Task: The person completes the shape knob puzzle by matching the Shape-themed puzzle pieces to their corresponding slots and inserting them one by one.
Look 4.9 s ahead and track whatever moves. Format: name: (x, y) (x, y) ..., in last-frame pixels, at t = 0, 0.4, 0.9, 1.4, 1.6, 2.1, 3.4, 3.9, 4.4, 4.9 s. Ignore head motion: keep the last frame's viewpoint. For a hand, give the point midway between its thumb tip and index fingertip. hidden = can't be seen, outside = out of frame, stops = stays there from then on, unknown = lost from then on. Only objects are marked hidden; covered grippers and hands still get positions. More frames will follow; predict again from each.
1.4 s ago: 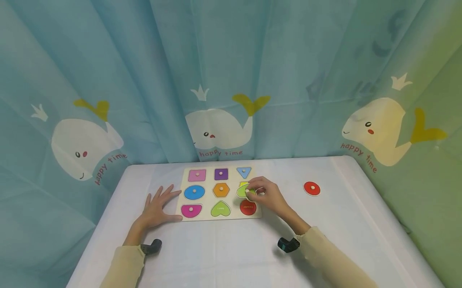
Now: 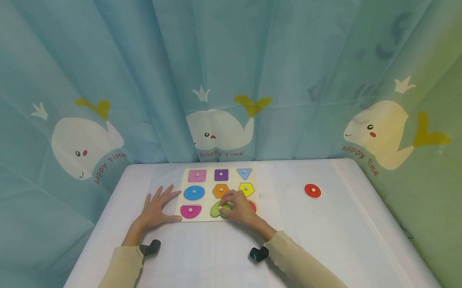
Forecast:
right hand: (219, 209) (219, 211) (219, 212) (219, 212) (219, 211) (233, 195) (308, 177) (314, 184) (313, 191) (314, 191)

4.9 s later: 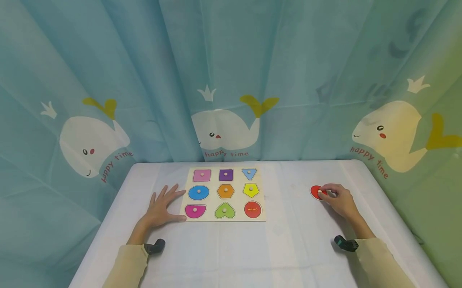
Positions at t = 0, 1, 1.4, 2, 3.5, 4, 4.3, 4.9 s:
red circle puzzle piece: (318, 192) (319, 192) (319, 192) (319, 192) (283, 187) (266, 193) (260, 199) (254, 207)
right hand: (321, 193) (321, 193) (320, 194) (321, 194) (283, 187) (266, 194) (260, 200) (254, 207)

